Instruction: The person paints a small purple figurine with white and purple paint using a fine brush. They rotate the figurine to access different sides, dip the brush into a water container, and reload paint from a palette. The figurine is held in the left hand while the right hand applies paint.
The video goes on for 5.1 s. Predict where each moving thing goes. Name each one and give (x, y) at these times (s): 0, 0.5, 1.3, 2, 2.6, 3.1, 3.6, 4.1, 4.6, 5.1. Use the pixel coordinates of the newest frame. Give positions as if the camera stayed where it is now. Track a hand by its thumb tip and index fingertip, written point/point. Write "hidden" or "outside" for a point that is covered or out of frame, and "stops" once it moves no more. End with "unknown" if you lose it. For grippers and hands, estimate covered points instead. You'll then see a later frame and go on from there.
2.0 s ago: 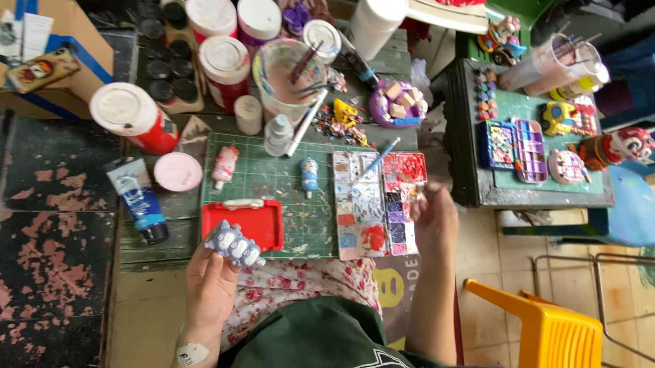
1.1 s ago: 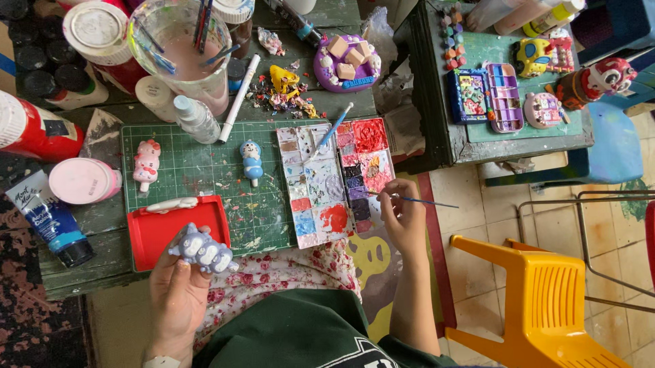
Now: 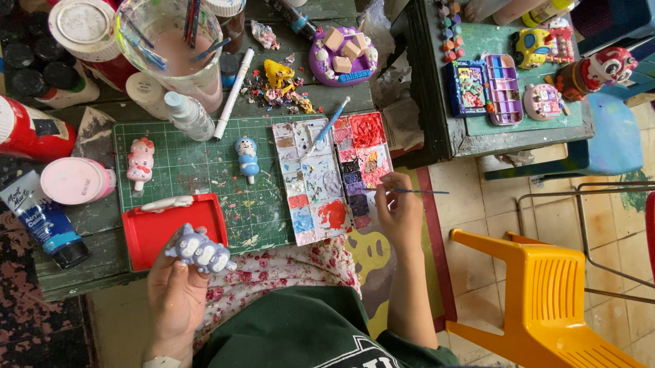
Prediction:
small purple and white figurine: (200, 250) (202, 251) (224, 248) (263, 265) (260, 270) (258, 271) (255, 272) (260, 273) stops
fine blue-handled paintbrush: (405, 191) (397, 205) (410, 199) (340, 218) (335, 229) (337, 230) stops
left hand: (180, 261)/(185, 229) (181, 261)/(185, 229) (208, 258)/(209, 226) (249, 277)/(256, 240) (244, 283)/(261, 245) (240, 286)/(262, 247) (237, 286)/(261, 245) (244, 286)/(262, 247) stops
right hand: (380, 187)/(385, 179) (374, 198)/(381, 192) (384, 190)/(381, 189) (302, 231)/(313, 221) (295, 246)/(309, 236) (296, 247)/(308, 238) stops

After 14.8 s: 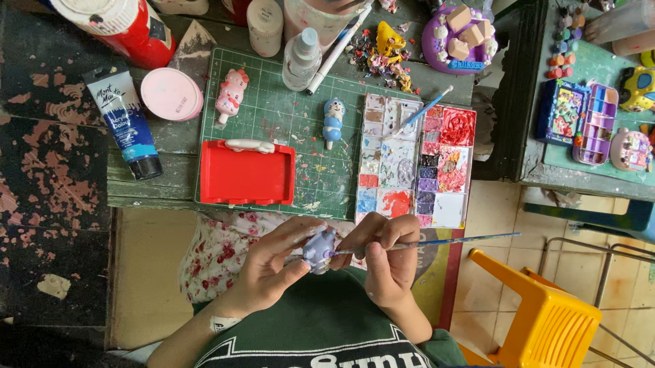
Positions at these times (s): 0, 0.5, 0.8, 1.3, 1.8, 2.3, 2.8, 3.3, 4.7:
fine blue-handled paintbrush: (427, 243) (425, 246) (425, 248) (425, 249) (425, 245) (432, 255) (425, 265) stops
right hand: (373, 243)/(386, 240) (369, 244)/(381, 240) (374, 246)/(386, 242) (370, 249)/(382, 244) (371, 245)/(383, 241) (382, 252)/(395, 245) (367, 259)/(384, 253) stops

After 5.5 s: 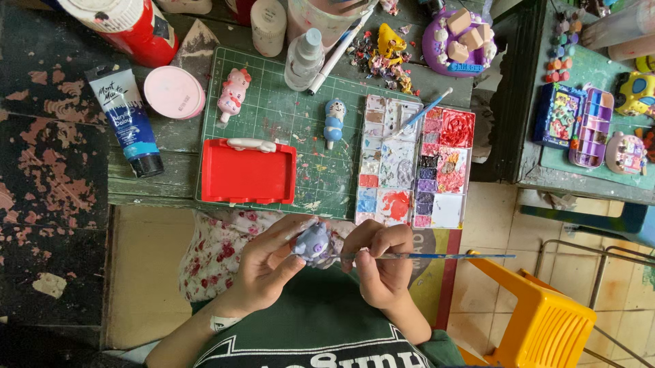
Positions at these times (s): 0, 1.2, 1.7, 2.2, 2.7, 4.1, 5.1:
small purple and white figurine: (313, 244) (313, 246) (296, 238) (289, 241) (293, 242) (316, 247) (315, 248)
fine blue-handled paintbrush: (422, 256) (435, 255) (446, 214) (484, 212) (476, 214) (420, 266) (421, 263)
left hand: (302, 260)/(309, 224) (302, 260)/(309, 223) (279, 249)/(290, 212) (273, 249)/(282, 213) (278, 251)/(286, 214) (303, 256)/(316, 222) (304, 256)/(315, 222)
right hand: (361, 251)/(377, 248) (375, 247)/(391, 244) (408, 199)/(412, 198) (454, 194)/(457, 197) (445, 199)/(451, 196) (379, 260)/(377, 252) (378, 257)/(376, 251)

